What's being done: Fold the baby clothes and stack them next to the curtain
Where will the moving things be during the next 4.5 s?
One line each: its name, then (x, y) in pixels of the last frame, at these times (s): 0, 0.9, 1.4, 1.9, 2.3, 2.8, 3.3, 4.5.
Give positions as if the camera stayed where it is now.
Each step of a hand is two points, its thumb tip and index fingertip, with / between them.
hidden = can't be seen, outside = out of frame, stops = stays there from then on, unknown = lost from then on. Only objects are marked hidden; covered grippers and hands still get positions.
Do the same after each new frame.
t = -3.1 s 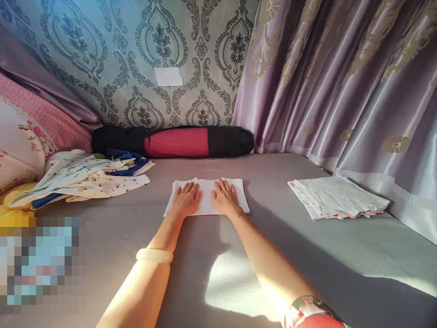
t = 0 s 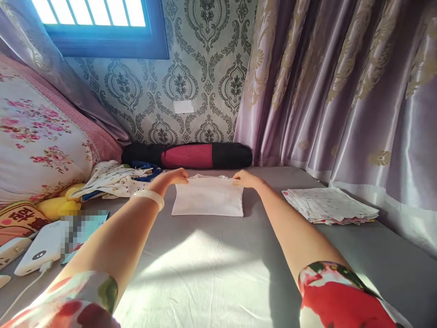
folded white baby garment: (208, 195) (216, 194) (215, 210) stops
left hand: (186, 182)/(185, 183) (185, 190)/(190, 190) (183, 215)/(191, 218) (191, 219)/(191, 225) (214, 209)/(214, 200) (215, 209)/(214, 202) (207, 205)/(203, 200) (198, 203)/(193, 199)
right hand: (235, 184)/(233, 184) (249, 193)/(242, 194) (253, 219)/(236, 214) (246, 224)/(236, 227) (217, 209)/(216, 199) (218, 210)/(216, 201) (227, 206)/(229, 199) (232, 203)/(237, 197)

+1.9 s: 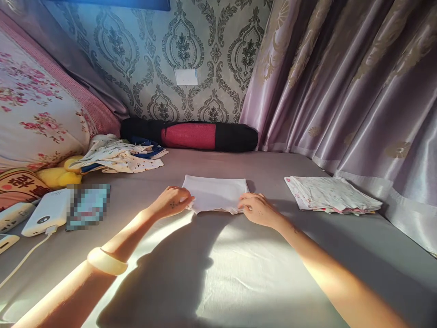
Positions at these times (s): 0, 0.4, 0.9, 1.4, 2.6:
left hand: (191, 197)/(191, 203) (214, 190)/(215, 181) (215, 190)/(215, 183) (208, 186)/(204, 181) (199, 183)/(194, 179)
right hand: (246, 206)/(235, 209) (218, 190)/(217, 181) (219, 191)/(217, 183) (227, 188)/(230, 181) (233, 186)/(238, 180)

